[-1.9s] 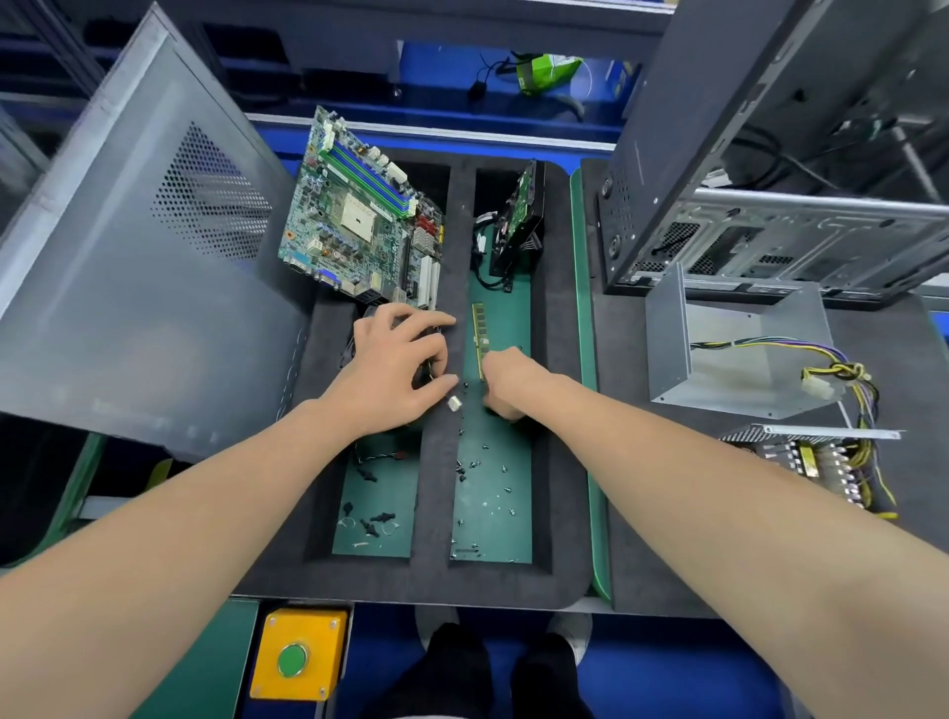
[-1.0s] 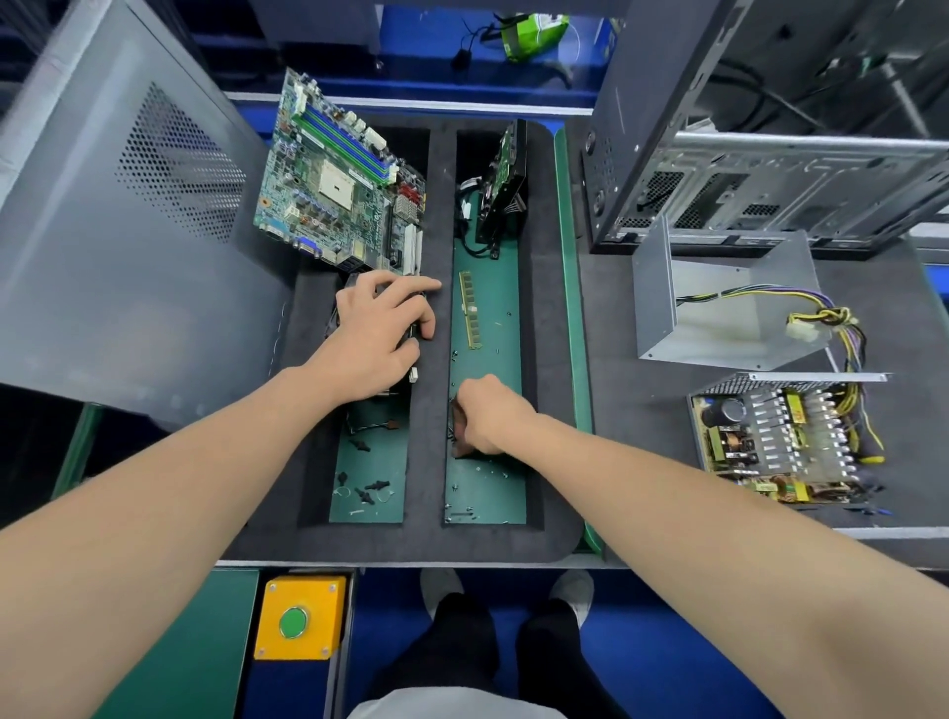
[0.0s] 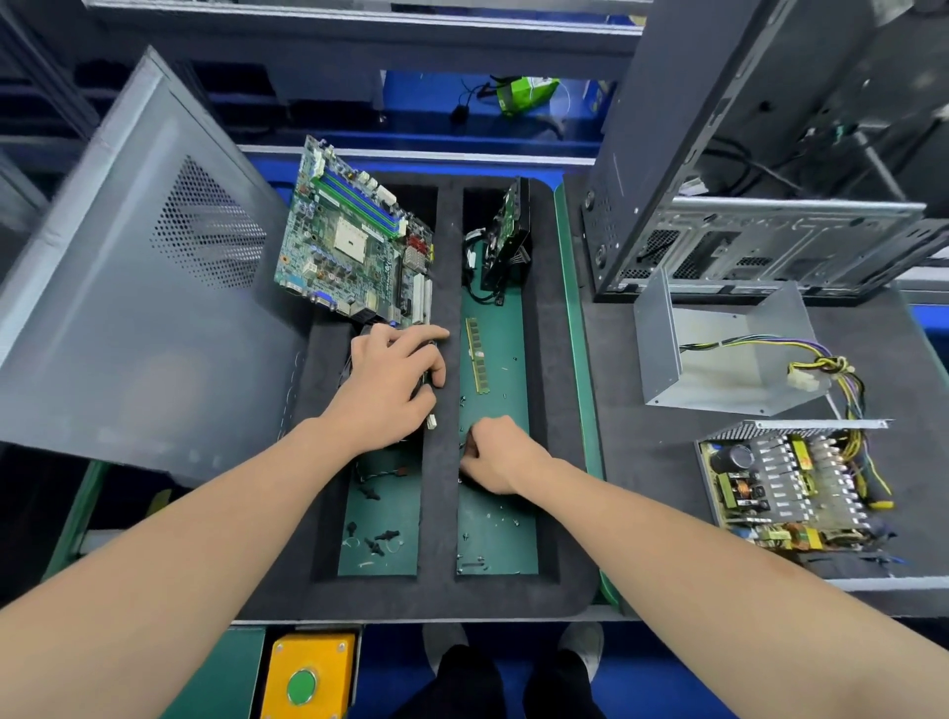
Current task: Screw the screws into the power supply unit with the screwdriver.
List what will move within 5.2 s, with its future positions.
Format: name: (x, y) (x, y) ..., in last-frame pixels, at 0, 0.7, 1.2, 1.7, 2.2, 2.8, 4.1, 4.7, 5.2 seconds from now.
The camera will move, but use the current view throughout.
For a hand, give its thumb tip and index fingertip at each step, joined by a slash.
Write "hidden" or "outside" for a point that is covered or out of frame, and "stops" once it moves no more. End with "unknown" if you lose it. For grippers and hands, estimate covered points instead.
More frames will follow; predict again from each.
green motherboard: (354, 240) (354, 240) (354, 240) (354, 240) (428, 203) (429, 218) (411, 212) (401, 236) (368, 220)
black cooling fan with heatsink: hidden hidden hidden (388, 364) (388, 364) (392, 389) (393, 379) stops
left hand: (422, 390)/(434, 385) (423, 381)/(439, 366) (423, 381)/(440, 366) (332, 322)/(269, 298) (391, 301)/(410, 240) (384, 453)/(392, 359) (374, 312)/(368, 295) (266, 312)/(315, 298) (349, 323)/(351, 312)
right hand: (460, 455)/(480, 462) (480, 446)/(483, 454) (483, 449)/(478, 452) (473, 422)/(468, 420) (381, 178)/(423, 196) (450, 194)/(445, 185) (440, 197)/(435, 194) (428, 236)/(421, 224) (362, 228)/(364, 203)

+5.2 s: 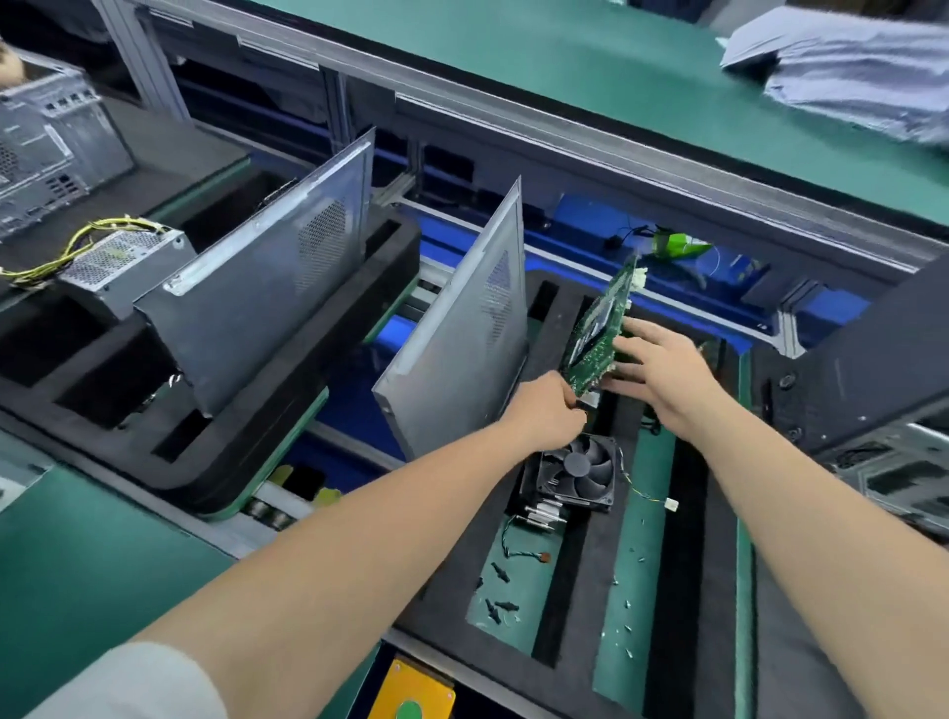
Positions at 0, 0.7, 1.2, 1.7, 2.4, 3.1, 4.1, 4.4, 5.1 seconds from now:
green motherboard: (601, 332) (576, 324) stops
yellow and black screwdriver: hidden hidden hidden hidden hidden hidden outside outside (911, 569)
left hand: (574, 411)/(572, 401) (666, 495)/(670, 485) (625, 476)/(648, 477) (609, 485)/(647, 482) (624, 495)/(646, 495) (809, 526)/(806, 522) outside (947, 607)/(932, 589) (689, 597)/(682, 591)
right hand: (614, 344)/(614, 322) (690, 521)/(679, 527) (625, 574)/(620, 566) (615, 569)/(610, 570) (630, 536)/(630, 546) (810, 519)/(805, 533) outside outside (911, 581)/(918, 580)

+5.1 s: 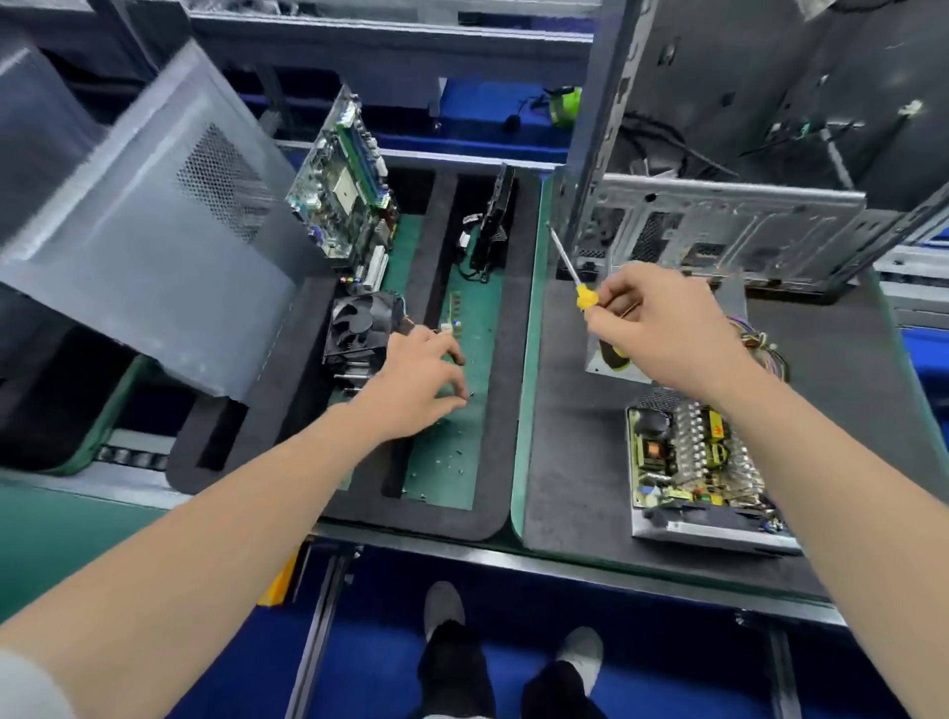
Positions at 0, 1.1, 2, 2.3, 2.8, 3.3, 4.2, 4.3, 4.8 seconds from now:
yellow and black screwdriver: (590, 304) (531, 355) (530, 356) (537, 321) (661, 290) (724, 313) (739, 359) (738, 367) (738, 421)
small metal screw: hidden hidden hidden hidden (554, 265) (621, 286) (643, 339) (639, 357) (639, 463)
left hand: (467, 402)/(464, 400) (416, 444)/(419, 435) (449, 445)/(453, 438) (487, 372)/(471, 358) (534, 287)/(513, 249) (614, 304)/(584, 268) (635, 346)/(620, 328) (635, 365)/(618, 347) (633, 468)/(629, 444)
right hand: (591, 315)/(598, 312) (530, 357)/(541, 369) (530, 358)/(544, 371) (540, 327)/(545, 333) (676, 305)/(670, 292) (740, 331)/(734, 313) (777, 343)/(769, 349) (771, 350)/(767, 361) (732, 408)/(745, 410)

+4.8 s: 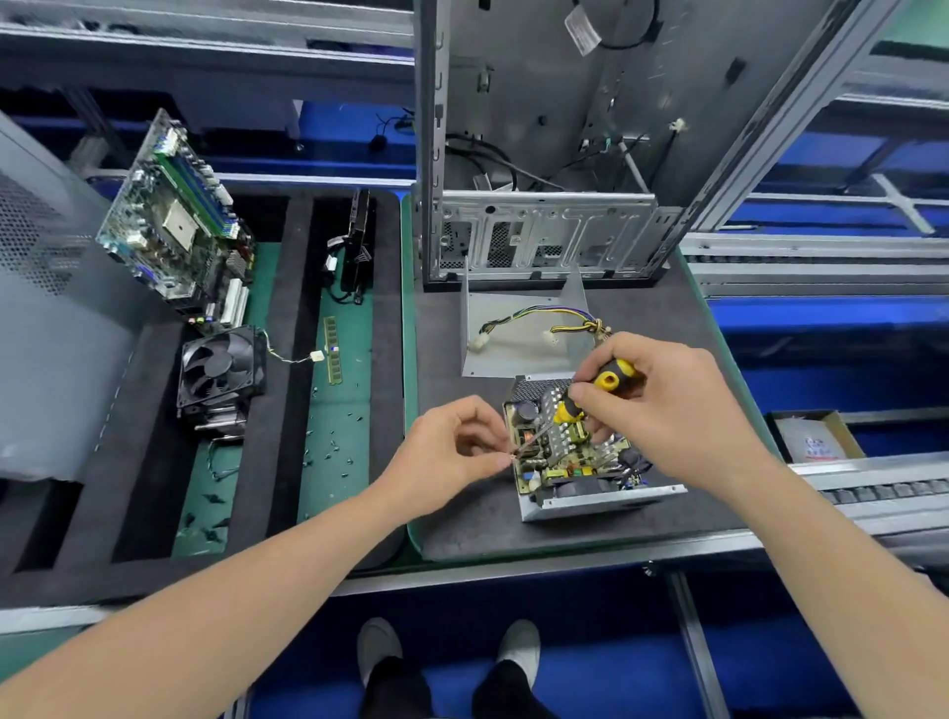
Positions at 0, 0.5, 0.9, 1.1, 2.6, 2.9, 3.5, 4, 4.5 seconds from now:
yellow and black screwdriver: (581, 400) (563, 429) (558, 450) (560, 456) hidden (542, 463) (547, 448) (551, 435) (544, 437)
small metal screw: (516, 454) (529, 473) hidden hidden hidden hidden hidden hidden hidden
left hand: (513, 459)/(504, 438) (523, 476)/(513, 452) (521, 485)/(513, 469) (522, 489)/(517, 474) (503, 491)/(518, 477) (507, 495)/(514, 487) (521, 490)/(518, 491) stops
right hand: (576, 389)/(584, 389) (553, 415)/(566, 408) (540, 451)/(550, 444) (541, 458)/(550, 452) (498, 448)/(573, 454) (525, 464)/(538, 445) (530, 472)/(531, 465) (496, 437)/(560, 451) (516, 453)/(547, 434)

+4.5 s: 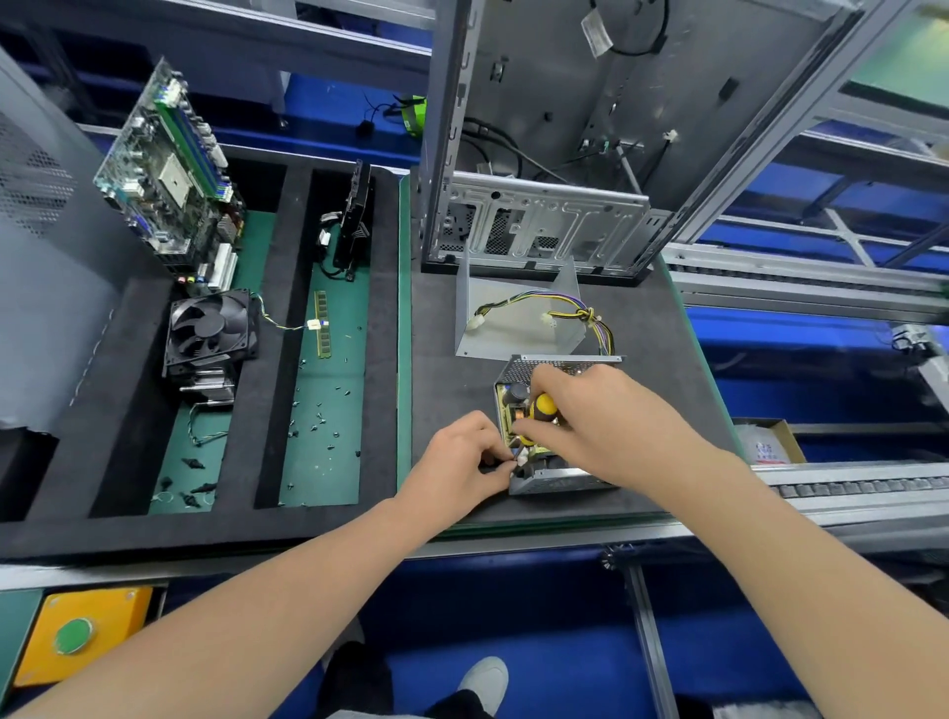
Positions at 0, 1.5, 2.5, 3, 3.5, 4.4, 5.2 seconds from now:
yellow and black screwdriver: (543, 408) hidden (549, 409) (551, 370) (449, 367) (465, 386) (465, 386)
left hand: (509, 467)/(508, 464) (502, 445)/(513, 448) (494, 443)/(518, 448) (429, 403)/(461, 393) (298, 417)/(322, 411) (218, 400)/(250, 392) (222, 404)/(251, 402)
right hand: (515, 421)/(544, 406) (519, 431)/(538, 411) (514, 409)/(576, 417) (575, 326)/(604, 366) (444, 401)/(461, 359) (326, 409)/(311, 417) (329, 430)/(320, 419)

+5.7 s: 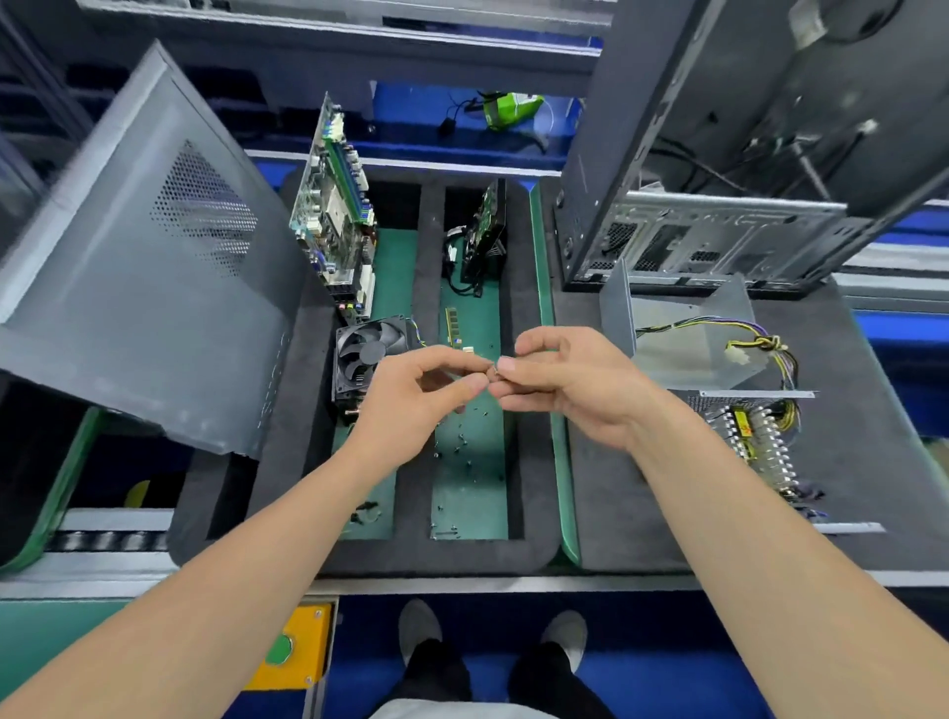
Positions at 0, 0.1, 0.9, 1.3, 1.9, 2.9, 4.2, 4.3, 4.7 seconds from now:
yellow and black screwdriver: hidden hidden hidden (611, 387) (613, 410) (894, 455) (808, 378) (790, 374) (752, 391)
small metal screw: (492, 372) (504, 367) (511, 363) hidden hidden (775, 411) (704, 399) (699, 405) (683, 432)
left hand: (483, 377)/(487, 364) (491, 366)/(497, 353) (499, 365)/(504, 370) (493, 383)/(496, 394) (531, 389)/(537, 407) (768, 416)/(750, 408) (686, 403)/(697, 386) (681, 410)/(691, 392) (674, 434)/(670, 414)
right hand: (499, 369)/(512, 352) (515, 365)/(524, 351) (572, 372)/(567, 381) (614, 447)/(634, 409) (613, 418)/(619, 406) (907, 463)/(885, 450) (829, 368)/(846, 363) (802, 363)/(818, 350) (755, 379)/(762, 362)

